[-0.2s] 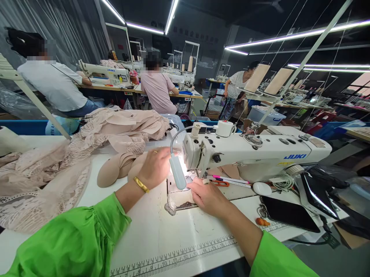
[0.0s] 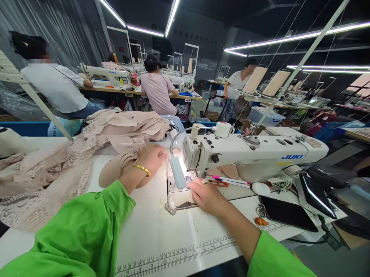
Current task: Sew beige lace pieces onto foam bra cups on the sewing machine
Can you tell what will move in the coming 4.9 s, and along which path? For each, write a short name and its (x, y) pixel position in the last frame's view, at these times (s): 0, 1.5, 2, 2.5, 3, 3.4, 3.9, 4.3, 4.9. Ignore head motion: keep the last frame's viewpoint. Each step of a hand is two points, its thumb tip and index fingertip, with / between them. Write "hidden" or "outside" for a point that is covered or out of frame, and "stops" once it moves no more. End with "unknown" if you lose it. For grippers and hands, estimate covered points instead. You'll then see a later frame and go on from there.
beige lace-covered bra cup piece: (161, 156) (158, 174) (137, 140) (120, 126) stops
beige lace piece: hidden hidden hidden hidden (48, 195) (14, 198) (126, 191) (128, 202) (152, 207)
beige lace piece: hidden hidden hidden hidden hidden outside (35, 210) (20, 249) (81, 253)
orange thread snips: (219, 183) (219, 183) (219, 183) (219, 183) (219, 183) (219, 183) (219, 183) (214, 182) (155, 227)
left hand: (162, 152)/(163, 154) (178, 186)/(181, 189) (112, 102)/(124, 109) (147, 167)/(148, 161) (74, 175)/(68, 174) (38, 161)/(41, 164) (96, 209)/(97, 210) (109, 221)/(110, 216) (151, 246)/(158, 200)
right hand: (196, 189)/(190, 192) (196, 189)/(190, 191) (195, 189)/(189, 191) (193, 193)/(188, 194) (192, 193)/(188, 193) (202, 204)/(198, 204) (234, 201)/(228, 192) (216, 194)/(216, 196) (161, 228)/(166, 238)

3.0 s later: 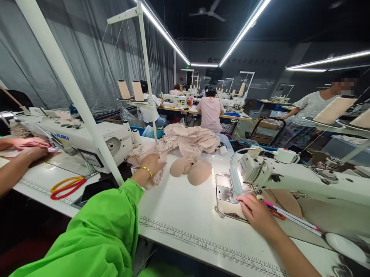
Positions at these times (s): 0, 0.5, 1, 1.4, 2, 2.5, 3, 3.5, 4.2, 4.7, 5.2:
beige lace piece: (151, 166) (157, 160) (188, 180) (196, 186) (212, 196) (207, 199) (205, 188) (212, 223) (207, 218) stops
beige lace piece: hidden (157, 172) (163, 169) (174, 179) (193, 193) (183, 191) (173, 188) stops
orange thread snips: (275, 213) (275, 213) (275, 213) (267, 203) (213, 210) (249, 222) (289, 235) stops
left hand: (163, 159)/(160, 158) (169, 146)/(166, 148) (174, 183)/(172, 185) (188, 191)/(185, 189) (214, 218)/(215, 193) (188, 183)/(188, 177) (191, 197)/(193, 192) (209, 211)/(200, 216) (199, 171)/(198, 164) (184, 171)/(183, 159) (183, 161)/(180, 161)
right hand: (242, 202)/(236, 202) (253, 217)/(247, 215) (294, 232)/(286, 220) (270, 215)/(268, 218) (219, 213)/(221, 223) (255, 222)/(254, 212) (201, 204)/(197, 201) (220, 201)/(224, 209) (226, 193)/(226, 200) stops

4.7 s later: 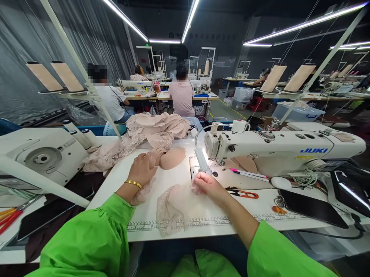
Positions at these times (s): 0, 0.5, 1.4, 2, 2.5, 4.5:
beige lace piece: (179, 207) (178, 205) (186, 199) (178, 173) (178, 178) (177, 167)
beige foam bra cup: (153, 158) (148, 158) (190, 188) (188, 178) (190, 179) (186, 167)
left hand: (154, 166)/(151, 153) (146, 157)/(145, 157) (186, 181)/(178, 179) (187, 184)/(189, 189) (194, 182)/(192, 188) (199, 173)/(200, 174)
right hand: (194, 178)/(196, 184) (195, 176)/(196, 182) (207, 182)/(203, 181) (207, 182)/(204, 188) (209, 183)/(202, 187) (213, 177)/(208, 178)

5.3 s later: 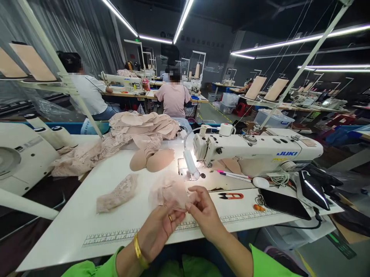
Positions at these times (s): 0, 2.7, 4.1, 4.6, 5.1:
beige lace piece: (172, 193) (195, 203) (192, 191) (197, 187) (197, 184)
beige foam bra cup: (173, 195) (191, 186) (190, 183) (191, 180) (191, 178)
left hand: (178, 199)/(181, 200) (182, 194)/(183, 197) (180, 180)/(184, 185) (188, 175)/(186, 184) (185, 179)/(190, 183)
right hand: (187, 203)/(189, 191) (203, 180)/(198, 185) (208, 188)/(205, 191) (208, 179)/(201, 180) (207, 176)/(202, 177)

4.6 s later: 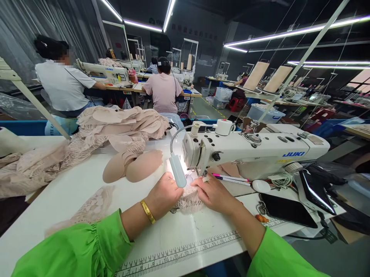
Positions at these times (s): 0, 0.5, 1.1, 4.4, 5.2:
beige lace piece: (188, 199) (190, 195) (182, 194) (168, 167) (173, 169)
beige lace piece: (88, 209) (88, 209) (88, 209) (88, 209) (39, 254)
beige foam bra cup: (182, 190) (182, 187) (179, 185) (168, 166) (173, 169)
left hand: (177, 185)/(176, 197) (174, 190)/(180, 195) (174, 209)/(182, 203) (179, 184)/(180, 189) (77, 246)/(89, 229)
right hand: (202, 188)/(194, 189) (201, 184)/(195, 185) (194, 192)/(186, 195) (199, 191)/(189, 192) (193, 196)/(187, 199)

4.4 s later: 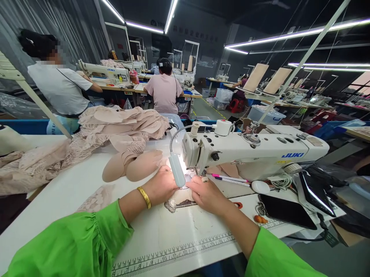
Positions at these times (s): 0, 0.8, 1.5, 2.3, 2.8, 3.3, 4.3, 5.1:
beige lace piece: (97, 199) (51, 242) outside (135, 262) (141, 243) outside (148, 210) (159, 179)
beige foam bra cup: (144, 165) (144, 165) (144, 165) (144, 165) (147, 163) (150, 227) (151, 202) (163, 195)
left hand: (179, 184)/(180, 188) (78, 243)/(90, 226) (130, 270)/(140, 244) (142, 225)/(132, 222) (139, 172)/(136, 168) (140, 227)/(142, 238) (146, 210)/(146, 222) (166, 181)/(163, 182)
right hand: (198, 191)/(189, 192) (193, 196)/(187, 199) (147, 246)/(146, 236) (168, 201)/(171, 207) (170, 196)/(171, 201) (172, 208)/(170, 200) (174, 208)/(162, 210) (189, 193)/(181, 200)

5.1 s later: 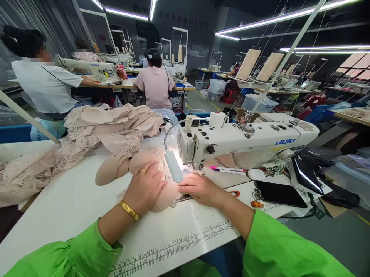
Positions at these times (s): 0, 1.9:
beige lace piece: (155, 177) (147, 173)
beige foam bra cup: (161, 192) (158, 177)
right hand: (187, 187)/(179, 195) (194, 183)/(185, 186)

